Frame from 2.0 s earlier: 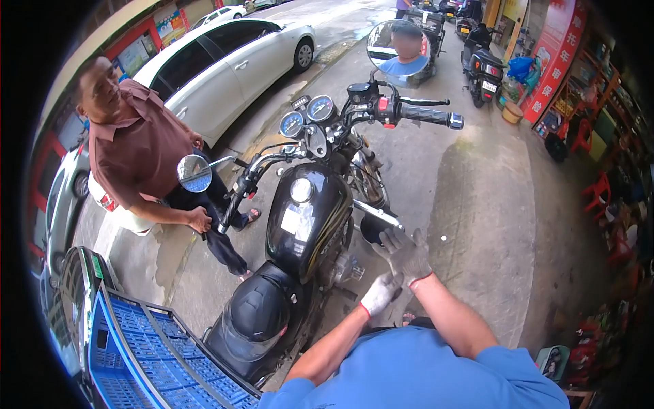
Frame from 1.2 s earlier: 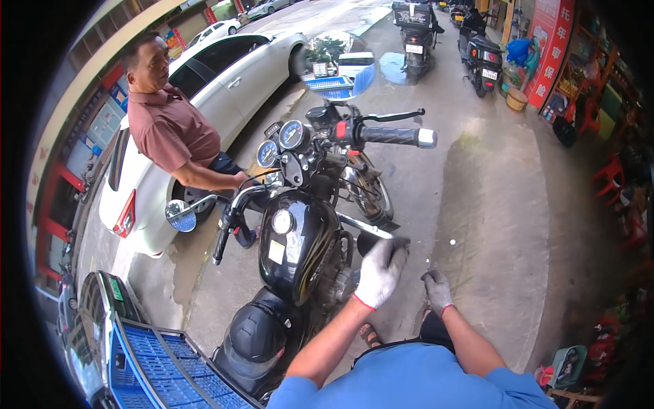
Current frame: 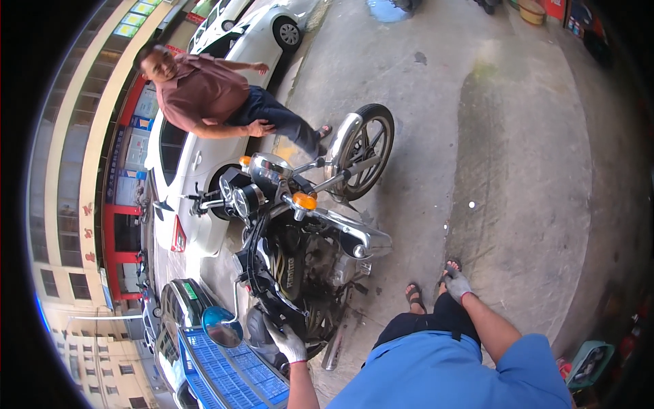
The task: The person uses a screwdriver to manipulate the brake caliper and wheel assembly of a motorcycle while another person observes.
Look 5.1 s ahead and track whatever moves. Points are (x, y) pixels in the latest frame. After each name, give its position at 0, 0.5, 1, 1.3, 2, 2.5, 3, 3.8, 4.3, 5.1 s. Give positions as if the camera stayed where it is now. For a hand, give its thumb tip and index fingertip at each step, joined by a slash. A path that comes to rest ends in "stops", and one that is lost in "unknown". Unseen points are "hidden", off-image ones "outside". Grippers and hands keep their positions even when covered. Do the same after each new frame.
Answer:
yellow-handled screwdriver: hidden hidden hidden hidden hidden hidden hidden (601, 370) (620, 285) (591, 135)
left hand: (284, 324)/(267, 316) (274, 321)/(262, 315) (321, 319)/(316, 315) (439, 276)/(441, 269) (536, 233)/(537, 229) (634, 276)/(634, 272) (608, 312)/(607, 303) (609, 326)/(607, 319) (538, 307)/(532, 307) (528, 193)/(523, 198)
right hand: (446, 276)/(446, 274) (479, 297)/(477, 296) (497, 349)/(496, 349) (513, 330)/(510, 331) (505, 367)/(502, 364) unknown

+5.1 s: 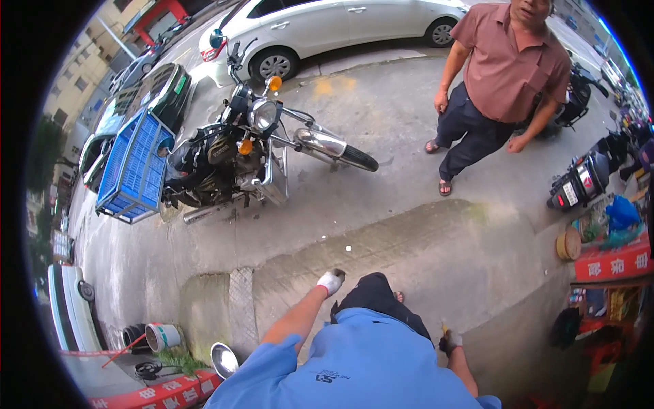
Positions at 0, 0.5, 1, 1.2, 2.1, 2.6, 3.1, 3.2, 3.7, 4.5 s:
yellow-handled screwdriver: (445, 330) (480, 256) (481, 195) (467, 155) (389, 105) (375, 122) (348, 132) (349, 134) (344, 136) (340, 131)
left hand: (343, 277)/(341, 277) (374, 237)/(372, 242) (396, 200)/(394, 204) (394, 199)/(393, 203) (385, 137)/(384, 142) (363, 163)/(358, 176) (353, 168)/(350, 179) stops
right hand: (446, 330)/(443, 332) (482, 259)/(480, 262) (484, 199)/(484, 202) (473, 155)/(472, 159) (394, 104)/(394, 107) (379, 120)/(378, 124) (356, 130)/(352, 133) (356, 131)/(351, 134) (350, 134)/(343, 135) (344, 128)/(338, 131)

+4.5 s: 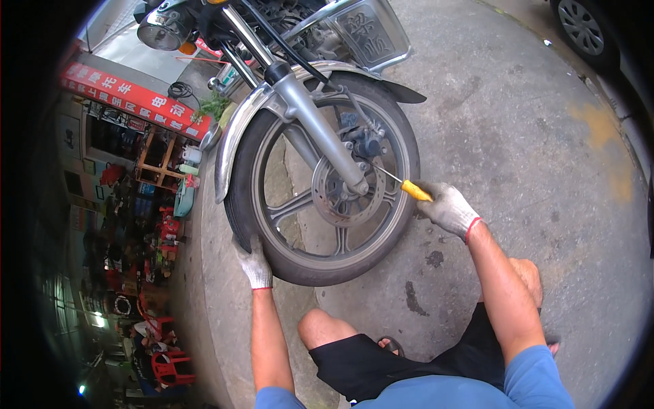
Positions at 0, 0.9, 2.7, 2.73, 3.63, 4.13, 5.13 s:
yellow-handled screwdriver: (409, 187) (398, 204) (362, 256) (364, 255) (404, 207) (403, 219) (404, 222)
right hand: (419, 199)/(415, 183) (404, 220)/(405, 196) (368, 271)/(375, 259) (368, 272)/(375, 260) (405, 219)/(407, 217) (399, 234)/(403, 231) (398, 239)/(403, 230)

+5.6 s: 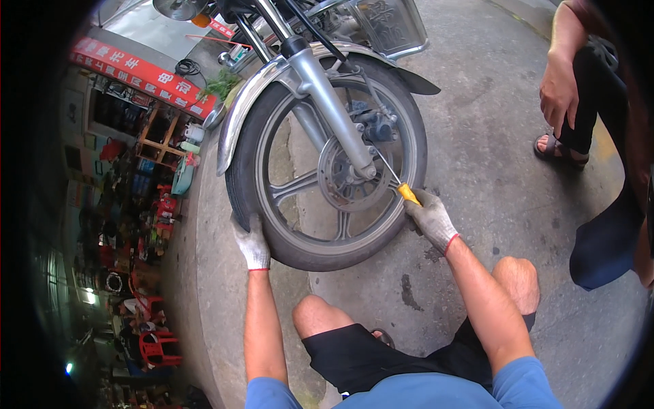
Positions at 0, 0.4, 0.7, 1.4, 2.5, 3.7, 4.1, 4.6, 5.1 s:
yellow-handled screwdriver: (404, 190) (411, 185) (404, 190) (401, 193) (398, 194) (401, 192) (400, 195) (402, 193) (403, 219)
right hand: (407, 202)/(408, 198) (412, 196)/(410, 190) (405, 200)/(406, 191) (402, 203)/(406, 195) (400, 205)/(406, 191) (401, 203)/(406, 188) (399, 205)/(406, 190) (401, 203)/(407, 187) (400, 230)/(405, 223)

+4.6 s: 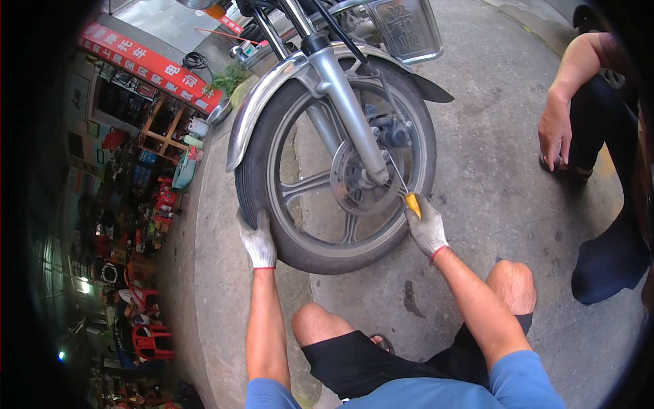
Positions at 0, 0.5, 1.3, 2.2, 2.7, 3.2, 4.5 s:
yellow-handled screwdriver: (411, 199) (410, 225) (405, 217) (414, 200) (417, 196) (408, 202) (404, 208)
right hand: (410, 209)/(416, 193) (406, 236)/(412, 229) (401, 227)/(407, 223) (412, 211)/(415, 204) (415, 210)/(418, 202) (403, 212)/(408, 209) (398, 216)/(403, 209)

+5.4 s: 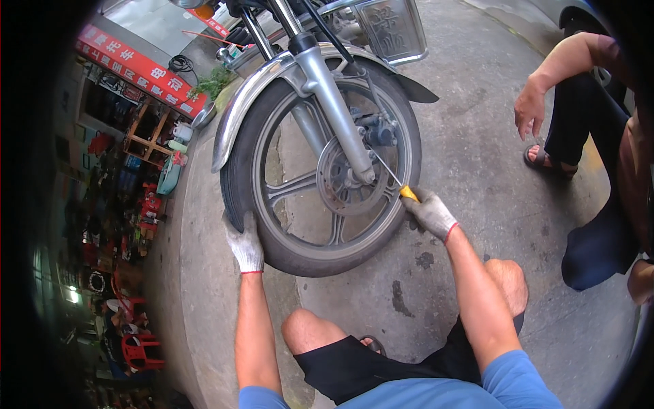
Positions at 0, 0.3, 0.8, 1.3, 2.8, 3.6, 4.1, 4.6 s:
yellow-handled screwdriver: (405, 191) (399, 198) (399, 196) (398, 198) (386, 235) (387, 237) (393, 227) (392, 228)
right hand: (405, 199)/(405, 196) (396, 205)/(400, 198) (397, 203)/(400, 199) (395, 205)/(399, 198) (382, 244)/(386, 239) (381, 246)/(383, 245) (388, 236)/(391, 232) (389, 233)/(389, 230)

